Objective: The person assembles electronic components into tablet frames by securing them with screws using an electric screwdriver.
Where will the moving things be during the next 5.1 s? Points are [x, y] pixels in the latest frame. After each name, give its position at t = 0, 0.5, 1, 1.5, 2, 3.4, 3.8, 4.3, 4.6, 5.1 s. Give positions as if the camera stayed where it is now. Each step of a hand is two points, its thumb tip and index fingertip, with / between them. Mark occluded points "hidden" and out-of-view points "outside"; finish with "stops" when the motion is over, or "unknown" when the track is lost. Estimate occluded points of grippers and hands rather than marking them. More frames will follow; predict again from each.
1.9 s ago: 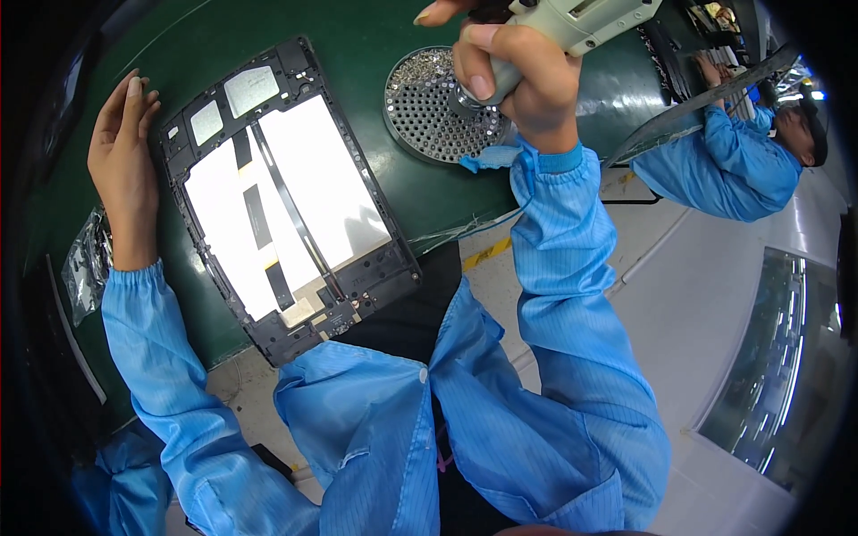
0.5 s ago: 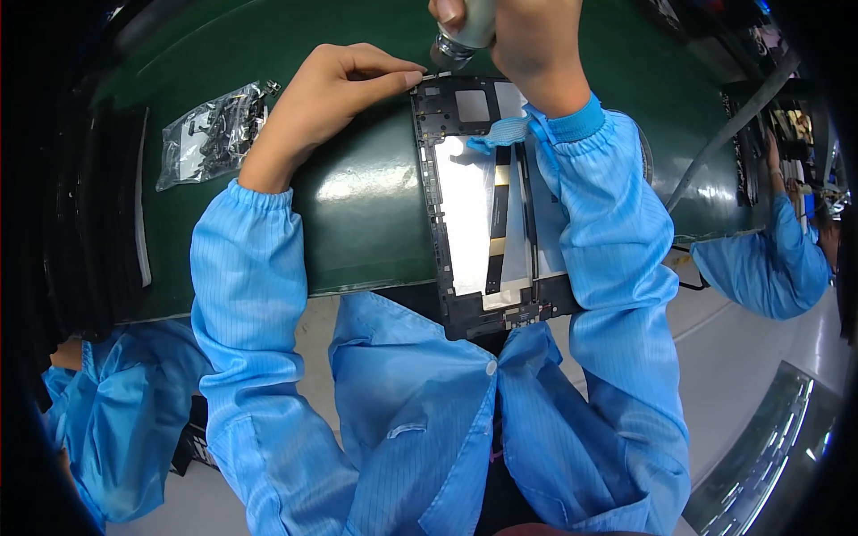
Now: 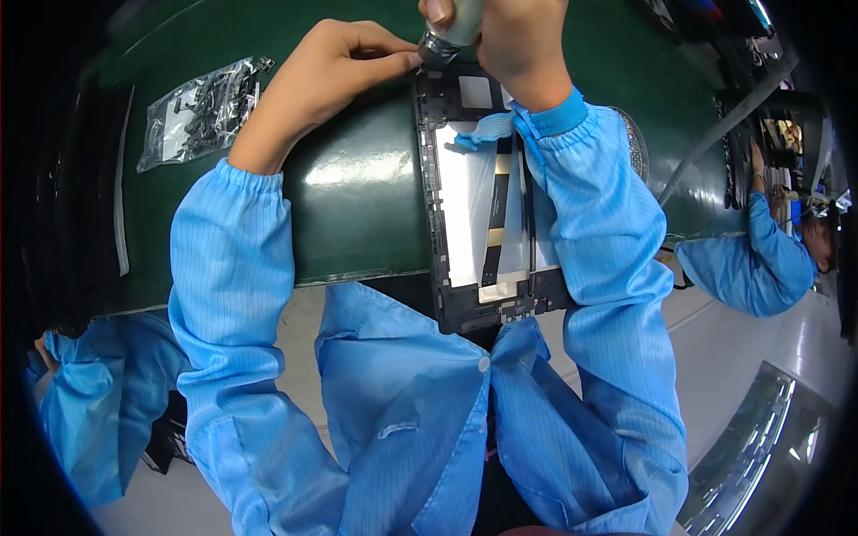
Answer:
electric screwdriver: [453, 23] [450, 32] [437, 42] [435, 28] outside [667, 10] [688, 52] [719, 67] [726, 77] [709, 86]
black tablet frame: [496, 198] [496, 198] [496, 198] [496, 198] [493, 200] outside stops
black tablet frame: hidden hidden hidden hidden hidden outside outside [500, 97] [502, 173] [502, 173]
left hand: [408, 61]/[409, 52] [402, 58]/[403, 51] [398, 58]/[399, 51] [360, 13]/[362, 4] [438, 259]/[463, 257] outside outside [442, 129]/[386, 55] [393, 187]/[355, 154] [246, 66]/[234, 61]
right hand: outside outside outside outside outside [680, 60]/[700, 51] [679, 60]/[692, 54] [691, 52]/[694, 39] [695, 57]/[698, 43] [694, 60]/[696, 48]

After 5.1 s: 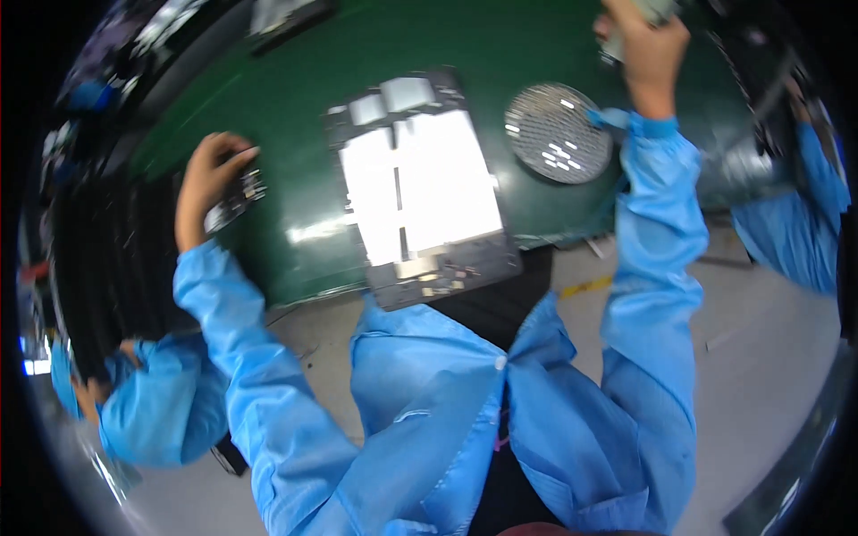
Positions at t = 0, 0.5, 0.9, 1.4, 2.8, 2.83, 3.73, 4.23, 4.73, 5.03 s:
electric screwdriver: [643, 13] [637, 84] [551, 121] [538, 125] [555, 85] [556, 83] [328, 96] [325, 101] [328, 104] [329, 108]
left hand: [250, 151]/[241, 148] [207, 90]/[201, 78] [276, 79]/[272, 66] [284, 78]/[274, 67] [313, 77]/[314, 65] [320, 76]/[322, 64] [346, 118]/[353, 109] stops
right hand: outside [577, 78]/[558, 36] [520, 77]/[502, 36] [518, 78]/[499, 43] [496, 81]/[485, 57] [495, 80]/[485, 55] [274, 36]/[261, 29] [278, 49]/[262, 41] [283, 55]/[269, 44] [284, 56]/[268, 45]

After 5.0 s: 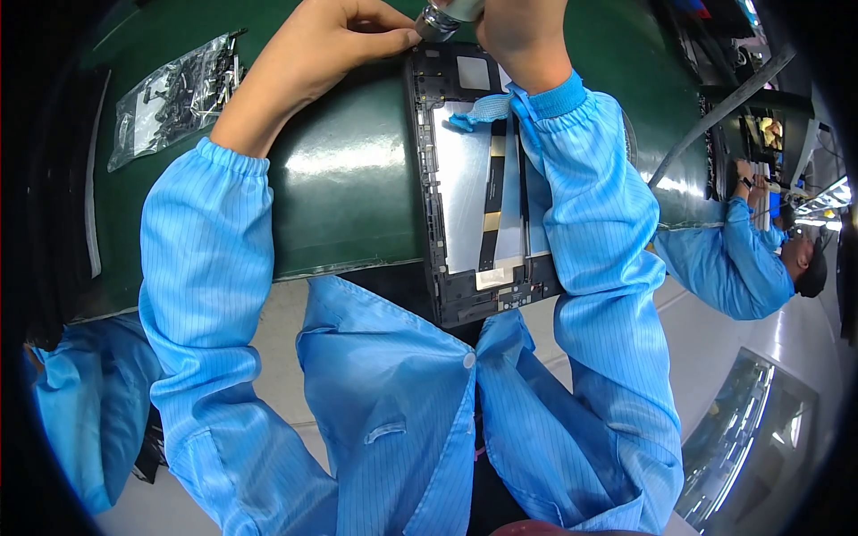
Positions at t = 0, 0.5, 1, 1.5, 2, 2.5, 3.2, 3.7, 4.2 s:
electric screwdriver: [450, 13] [437, 20] [444, 4] [446, 9] [442, 12] outside [673, 86] [652, 77] [641, 21]
right hand: outside outside outside outside outside outside [703, 49]/[698, 33] [673, 36]/[665, 16] [720, 58]/outside

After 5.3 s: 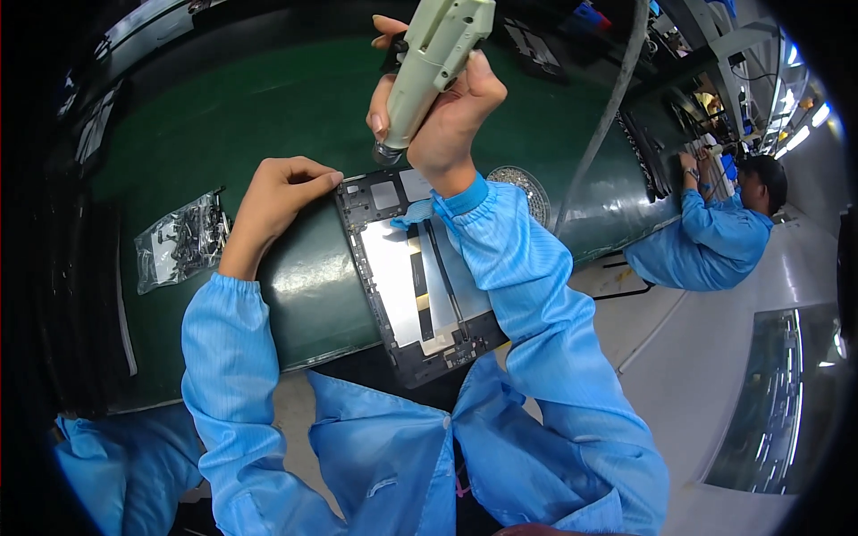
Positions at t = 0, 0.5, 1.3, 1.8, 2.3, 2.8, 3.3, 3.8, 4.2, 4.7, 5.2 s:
electric screwdriver: [432, 60] [359, 136] [350, 155] [348, 160] [344, 168] [362, 120] [368, 110] [337, 160] [338, 167] [340, 157] [371, 134]
right hand: [492, 49]/[374, 30] [321, 86]/[313, 85] [337, 94]/[315, 94] [335, 93]/[315, 93] [329, 98]/[308, 102] [446, 61]/[314, 61] [437, 56]/[319, 49] [298, 86]/[304, 97] [297, 89]/[303, 101] [298, 85]/[303, 101] [347, 53]/[345, 55]

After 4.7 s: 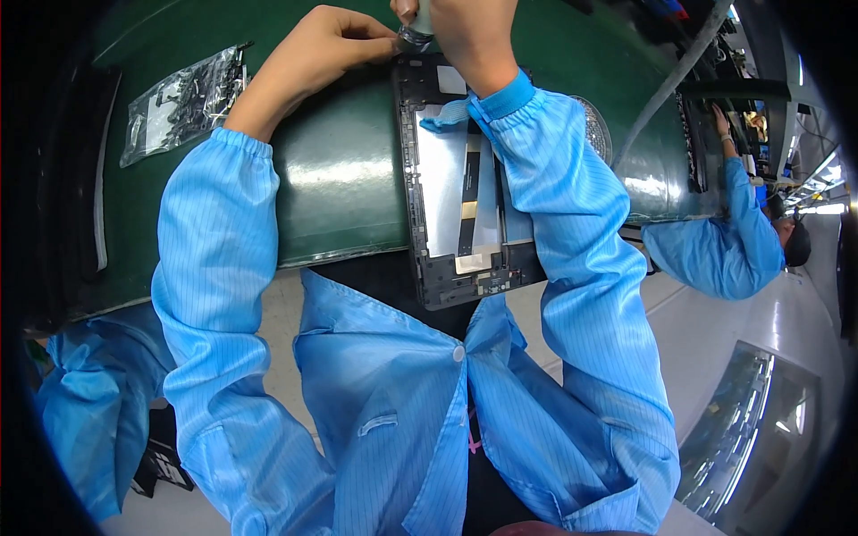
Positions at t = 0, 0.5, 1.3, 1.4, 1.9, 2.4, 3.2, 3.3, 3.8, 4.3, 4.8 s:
electric screwdriver: [421, 21] [468, 8] [694, 69] [690, 72] [676, 75] [674, 82] [664, 58] [674, 61] [673, 61] [671, 111] [635, 131]
black tablet frame: [469, 181] [469, 181] [460, 184] [447, 206] outside outside stops
black tablet frame: hidden hidden outside outside outside outside [500, 90] [486, 134] [466, 163] stops
left hand: [380, 47]/[379, 46] [396, 49]/[393, 46] [414, 260]/[424, 249] [389, 293]/[392, 274] outside outside [402, 92]/[363, 42] [401, 144]/[360, 85] [246, 48]/[236, 40] outside outside
right hand: outside outside [662, 42]/[655, 38] [659, 48]/[652, 44] [648, 51]/[649, 48] [649, 59]/[655, 52] [638, 42]/[635, 41] [645, 42]/[638, 40] [654, 48]/[644, 19] [637, 94]/[634, 52] [612, 107]/[608, 60]

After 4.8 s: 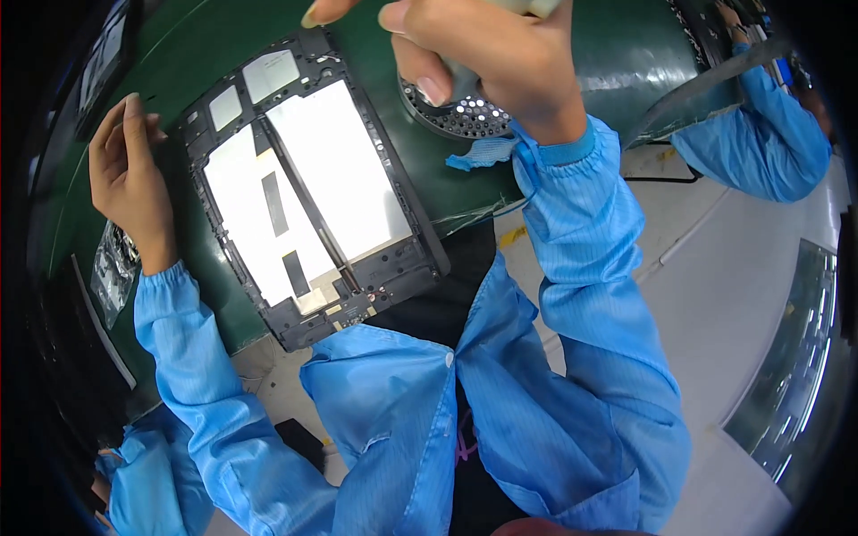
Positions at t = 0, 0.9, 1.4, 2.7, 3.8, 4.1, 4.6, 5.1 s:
electric screwdriver: [489, 27] [455, 89] outside [154, 140] [174, 143] stops
left hand: [137, 108]/[132, 98] [138, 108]/[134, 98] [196, 75]/[206, 62] [198, 134]/[205, 123] [188, 131]/[200, 123] stops
right hand: [399, 20]/outside [387, 10]/outside outside unknown

